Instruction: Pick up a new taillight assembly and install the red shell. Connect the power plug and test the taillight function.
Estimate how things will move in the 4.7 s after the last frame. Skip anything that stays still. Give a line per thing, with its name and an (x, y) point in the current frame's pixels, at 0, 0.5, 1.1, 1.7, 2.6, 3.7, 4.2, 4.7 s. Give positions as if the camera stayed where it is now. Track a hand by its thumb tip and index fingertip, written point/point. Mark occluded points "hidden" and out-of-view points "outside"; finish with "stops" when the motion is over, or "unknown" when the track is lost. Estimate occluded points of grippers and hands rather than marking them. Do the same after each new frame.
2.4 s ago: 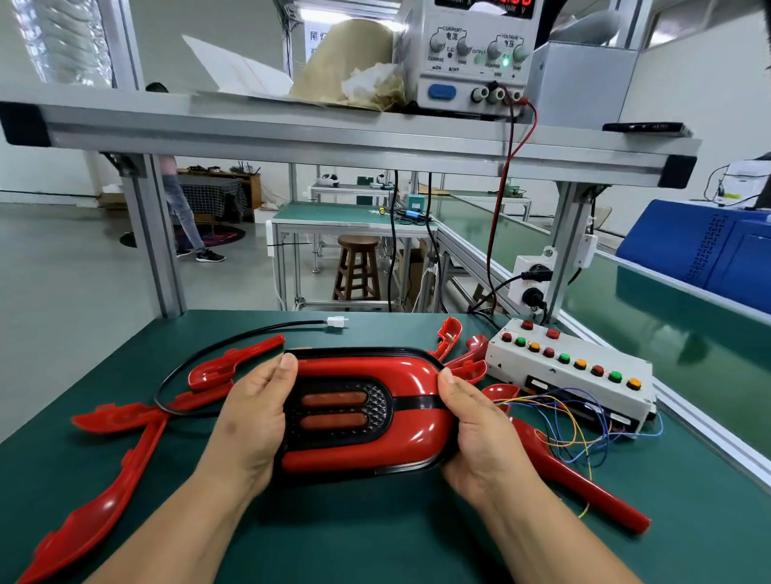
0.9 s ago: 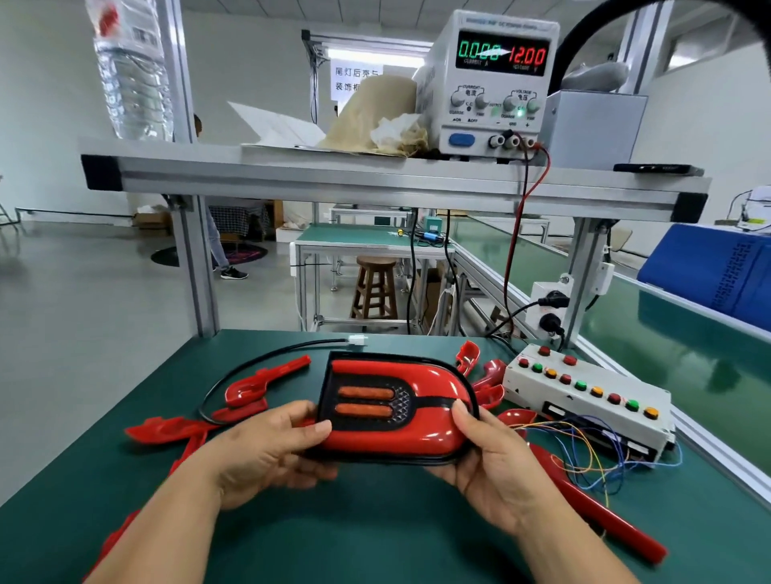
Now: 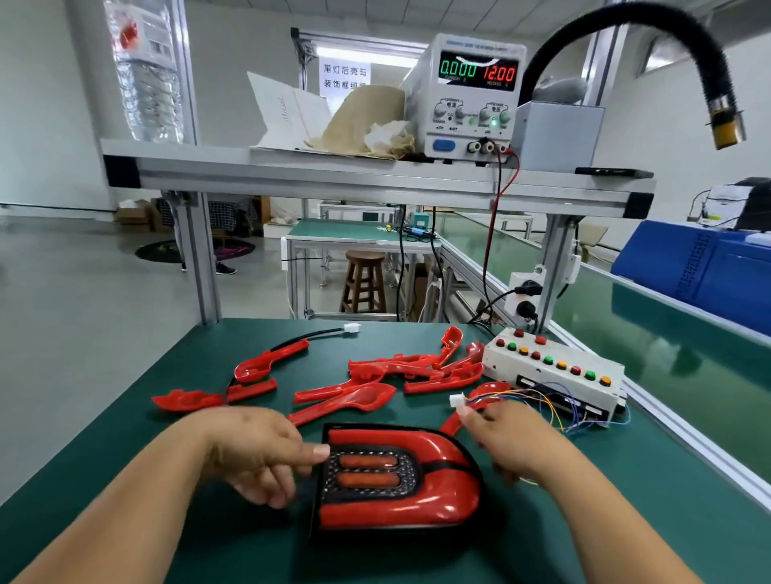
red and black taillight with cable: (398, 482) (398, 482) (398, 482) (398, 482) (398, 482) (391, 491) (395, 432) (400, 425)
white test connector with colored wires: (458, 400) (455, 401) (450, 374) (448, 371) (441, 373) (437, 388) hidden hidden
left hand: (331, 452)/(302, 478) (286, 326)/(285, 323) (307, 344)/(316, 331) (380, 317)/(385, 304) (436, 376)/(442, 365) (352, 400)/(354, 422) (341, 361)/(342, 389) (339, 370)/(352, 357)
right hand: (455, 403)/(482, 440) (452, 389)/(455, 392) (445, 366)/(448, 360) (441, 369)/(449, 380) (443, 372)/(442, 372) (445, 385)/(442, 394) (464, 372)/(458, 367) (452, 354)/(485, 354)

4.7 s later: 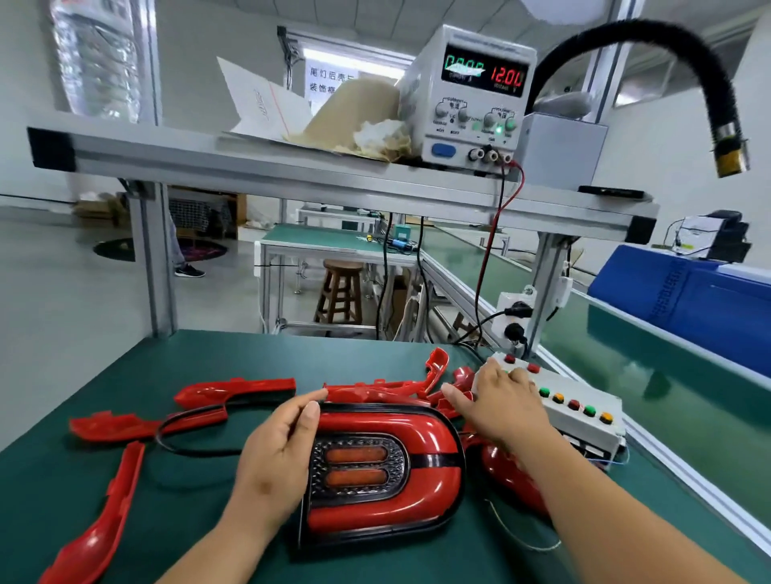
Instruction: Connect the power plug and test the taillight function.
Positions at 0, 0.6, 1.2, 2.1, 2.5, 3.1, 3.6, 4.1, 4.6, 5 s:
right hand: (442, 383)/(477, 382) (441, 390)/(479, 384) (440, 391)/(477, 378) (435, 390)/(478, 375) (437, 389)/(478, 373) (515, 408)/(565, 410) (511, 415)/(569, 410) (475, 385)/(520, 371) (456, 383)/(505, 374) (453, 392)/(503, 378)

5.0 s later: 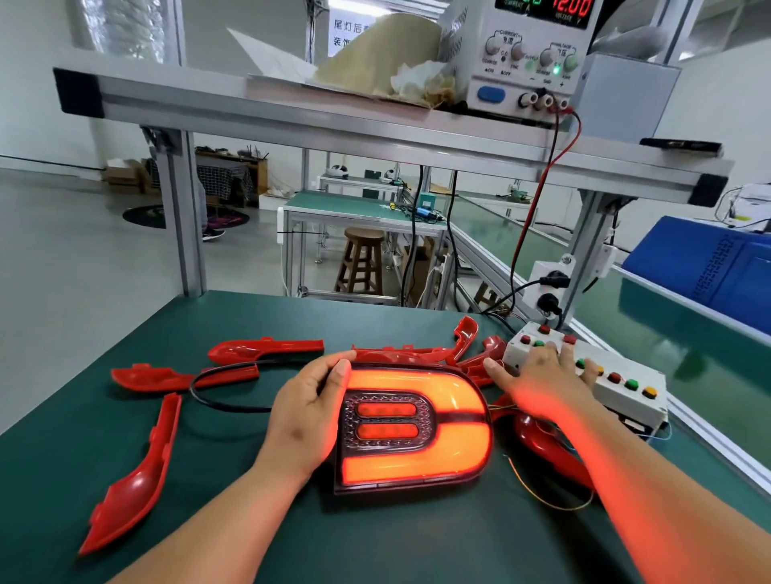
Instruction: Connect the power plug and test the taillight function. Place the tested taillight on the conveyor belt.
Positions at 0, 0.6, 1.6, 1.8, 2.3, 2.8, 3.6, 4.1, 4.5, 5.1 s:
white test connector with colored wires: hidden hidden hidden hidden hidden hidden (484, 369) (492, 367) (485, 398) hidden
left hand: (343, 361)/(358, 350) (343, 362)/(356, 350) (341, 363)/(348, 352) (342, 363)/(350, 360) (348, 362)/(358, 358) (350, 362)/(361, 359) (480, 374)/(494, 360) (491, 367)/(488, 366) (471, 360)/(478, 320) (261, 412)/(263, 407)
right hand: (485, 360)/(536, 348) (472, 359)/(512, 344) (490, 342)/(505, 359) (509, 350)/(516, 368) (536, 379)/(520, 369) (481, 385)/(478, 390) (485, 373)/(480, 366) (487, 370)/(483, 362) (494, 381)/(488, 387) (445, 489)/(446, 368)

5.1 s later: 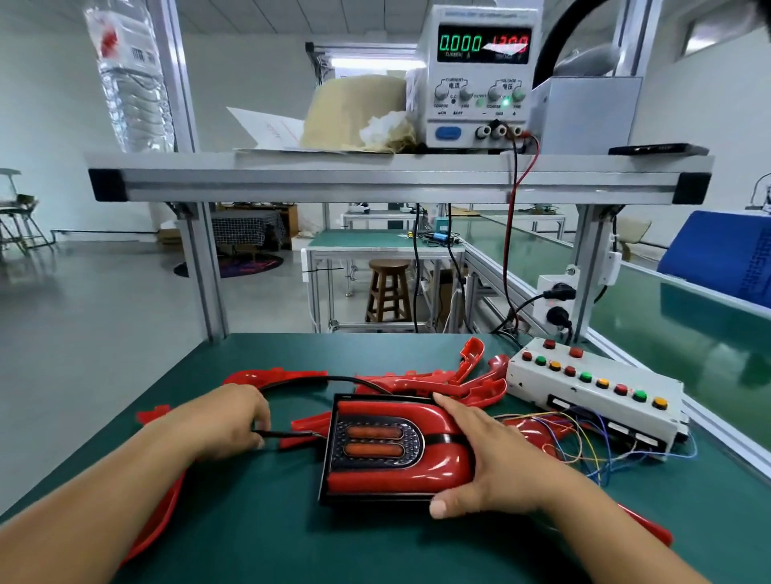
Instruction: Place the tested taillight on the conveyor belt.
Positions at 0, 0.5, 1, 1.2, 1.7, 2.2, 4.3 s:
red and black taillight with cable: (398, 449) (393, 450) (405, 343) (362, 359) (298, 367) (311, 382) outside
left hand: (266, 444)/(269, 439) (298, 371)/(284, 374) (261, 341)/(282, 340) (307, 351)/(321, 345) (264, 366)/(283, 347) (255, 383)/(291, 369) (762, 372)/outside
right hand: (428, 512)/(435, 390) (424, 525)/(439, 371) (405, 430)/(467, 332) (339, 430)/(434, 355) (421, 396)/(429, 389) (438, 392)/(447, 373) outside

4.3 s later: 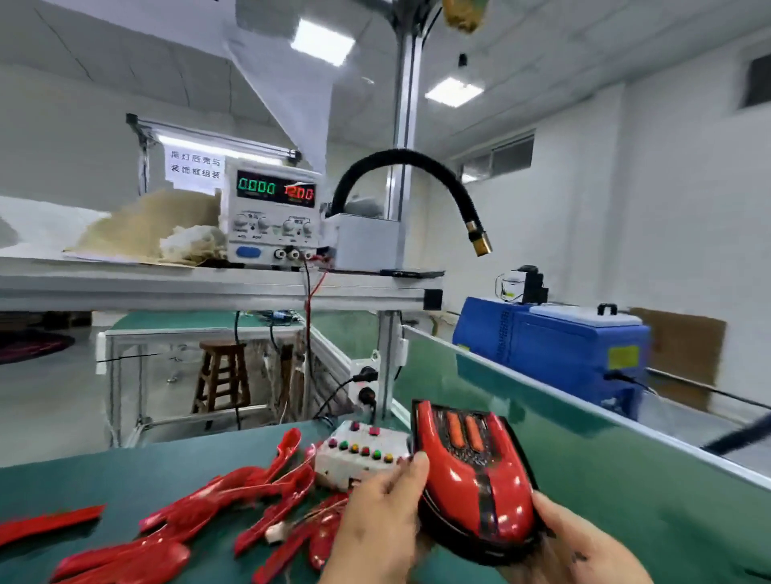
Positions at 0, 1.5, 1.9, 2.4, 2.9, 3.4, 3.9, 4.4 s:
red and black taillight with cable: (473, 479) (520, 394) (515, 394) (508, 409) (517, 395) (611, 412) outside hidden
left hand: (430, 451)/(452, 474) (492, 411)/(511, 401) (486, 405)/(501, 384) (482, 424)/(493, 421) (487, 407)/(504, 394) (565, 417)/(584, 401) outside unknown
right hand: (502, 509)/(465, 494) (554, 412)/(537, 396) (542, 415)/(528, 402) (531, 395)/(521, 416) (547, 412)/(532, 401) (659, 444)/(638, 426) outside unknown

